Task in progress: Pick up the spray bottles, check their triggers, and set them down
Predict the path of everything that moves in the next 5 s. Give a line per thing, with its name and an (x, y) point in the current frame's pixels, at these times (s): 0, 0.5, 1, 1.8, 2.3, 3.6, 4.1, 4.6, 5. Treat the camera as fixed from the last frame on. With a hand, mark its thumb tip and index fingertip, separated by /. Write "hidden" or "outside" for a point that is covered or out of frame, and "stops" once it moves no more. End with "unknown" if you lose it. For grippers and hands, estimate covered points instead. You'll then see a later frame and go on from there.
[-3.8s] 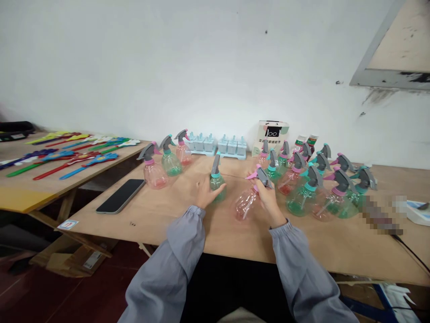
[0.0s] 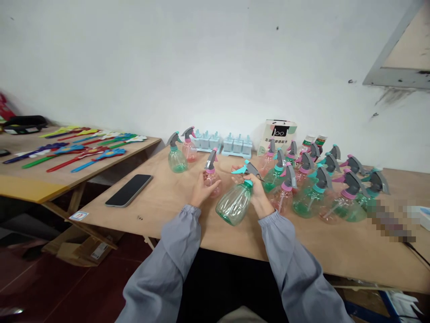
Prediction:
green spray bottle: (236, 199) (234, 200) (238, 192) (242, 184) (246, 161) (245, 151) stops
pink spray bottle: hidden hidden (212, 180) (211, 180) (211, 180) (233, 190) (226, 202) (231, 194) (230, 189)
green spray bottle: (177, 157) (177, 157) (177, 157) (177, 157) (177, 157) (177, 157) (189, 170) (203, 184) (203, 182)
right hand: (244, 178)/(244, 172) (243, 178)/(243, 173) (242, 170)/(245, 174) (235, 190)/(249, 176) (239, 165)/(254, 162) (232, 170)/(232, 163) (229, 169)/(223, 169) (235, 166)/(230, 164) (242, 165)/(240, 163)

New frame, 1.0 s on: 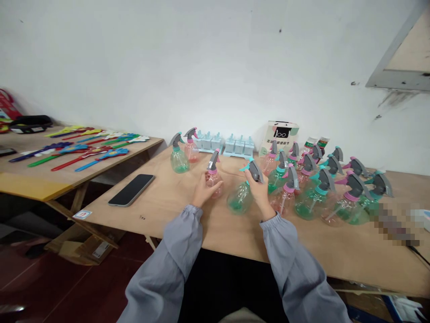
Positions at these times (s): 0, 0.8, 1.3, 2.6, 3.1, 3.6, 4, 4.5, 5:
green spray bottle: (242, 193) (245, 185) (248, 162) (249, 151) stops
pink spray bottle: (214, 180) (213, 181) (213, 180) (235, 190) (229, 203) (233, 195) (233, 189) (237, 186) (235, 189)
green spray bottle: (179, 158) (179, 158) (179, 158) (179, 158) (191, 170) (205, 184) stops
left hand: (221, 182)/(212, 172) (221, 182)/(212, 172) (221, 183)/(211, 173) (182, 158)/(172, 155) unknown
right hand: (244, 171)/(247, 174) (237, 191)/(251, 177) (241, 166)/(256, 162) (235, 171)/(234, 163) (232, 170)/(226, 169) (238, 166)/(233, 165) (245, 166)/(243, 164) (249, 163)/(248, 161) (245, 164)/(243, 161)

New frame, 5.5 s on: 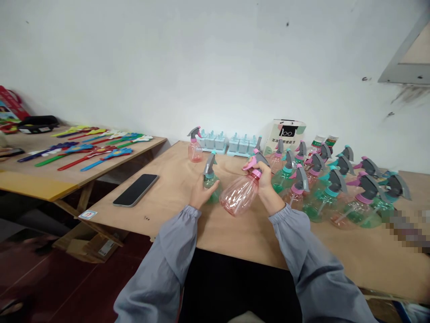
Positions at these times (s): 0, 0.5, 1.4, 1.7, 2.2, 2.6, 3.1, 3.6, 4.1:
pink spray bottle: (242, 191) (249, 186) (256, 180) (257, 178) (257, 171) stops
green spray bottle: (211, 184) (212, 184) (212, 185) (212, 185) (227, 192) (233, 198) (234, 198) (236, 197) (237, 205)
pink spray bottle: (195, 148) (195, 148) (195, 148) (195, 148) (195, 148) (195, 148) (194, 150) (201, 173) (204, 187)
left hand: (218, 181)/(212, 173) (218, 181)/(212, 174) (218, 181)/(212, 175) (218, 181)/(213, 174) (230, 195)/(228, 183) (202, 163)/(194, 156) (199, 144)/(190, 140) (206, 169)/(201, 162) (209, 183)/(205, 176)
right hand: (253, 165)/(251, 162) (247, 161)/(249, 157) (251, 174)/(261, 172) (249, 172)/(263, 170) (223, 184)/(236, 166) (228, 184)/(237, 164) (231, 186)/(233, 167) (232, 181)/(232, 165) (242, 177)/(239, 169)

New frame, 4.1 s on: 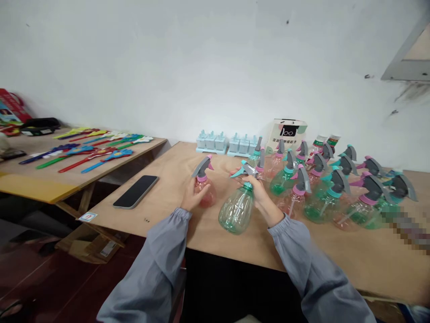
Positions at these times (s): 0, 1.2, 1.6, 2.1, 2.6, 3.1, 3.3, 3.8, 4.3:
green spray bottle: (238, 206) (234, 205) (235, 206) (248, 207) (262, 203) stops
pink spray bottle: (204, 188) (204, 188) (204, 189) (205, 189) (205, 189) (205, 190) (212, 194) (213, 198) (212, 199)
left hand: (209, 184)/(205, 178) (209, 184)/(206, 177) (209, 184)/(206, 178) (209, 184)/(205, 177) (209, 184)/(206, 177) (218, 176)/(215, 164) (218, 172)/(221, 166) (213, 175)/(219, 170) (214, 176)/(216, 172)
right hand: (242, 178)/(239, 170) (242, 181)/(241, 177) (243, 182)/(241, 178) (250, 184)/(248, 176) (260, 182)/(267, 172) (257, 186)/(266, 172) stops

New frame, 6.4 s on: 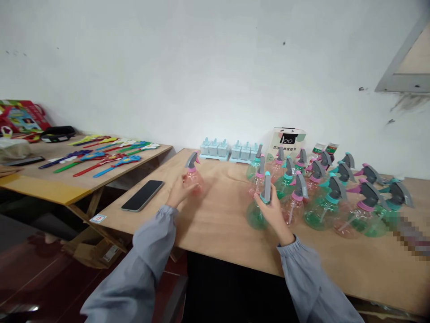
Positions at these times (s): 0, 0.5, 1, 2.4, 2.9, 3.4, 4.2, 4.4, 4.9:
pink spray bottle: (258, 182) (258, 182) (258, 182) (258, 182) (258, 182) (258, 183) (257, 194) stops
green spray bottle: (259, 211) (256, 207) (247, 210) (240, 214) (233, 212) (229, 215) (229, 213) (228, 216) (227, 212)
right hand: (255, 194)/(263, 181) (253, 197)/(257, 184) (246, 201)/(257, 182) (232, 220)/(239, 199) (256, 192)/(263, 185) (254, 182)/(267, 172) (252, 194)/(260, 184) stops

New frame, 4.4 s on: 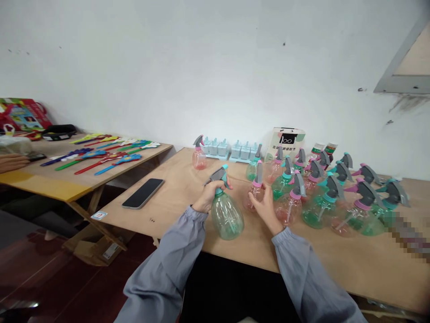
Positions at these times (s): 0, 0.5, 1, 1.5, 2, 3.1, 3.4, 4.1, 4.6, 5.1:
green spray bottle: (253, 167) (253, 167) (253, 167) (253, 167) (253, 167) (253, 167) (253, 167) (253, 167) (253, 171) (259, 197)
pink spray bottle: (256, 193) (254, 195) (254, 195) (254, 195) (255, 195) (249, 198) (243, 200) (223, 204) (219, 210) (228, 216)
green spray bottle: (226, 213) (226, 209) (223, 209) (203, 191) (195, 190) (188, 165) stops
left hand: (225, 187)/(228, 185) (225, 187)/(231, 182) (226, 187)/(230, 184) (213, 176)/(215, 170) (205, 176)/(199, 163) (195, 165)/(183, 160) (223, 183)/(218, 169) (233, 185)/(232, 175) (220, 186)/(228, 178) (230, 187)/(236, 184)
right hand: (250, 193)/(259, 183) (249, 194)/(257, 184) (249, 194)/(257, 184) (249, 195)/(257, 184) (249, 195)/(257, 185) (241, 200)/(251, 186) (236, 206)/(245, 188) (253, 172)/(259, 167) (246, 171)/(260, 167) (252, 200)/(265, 190)

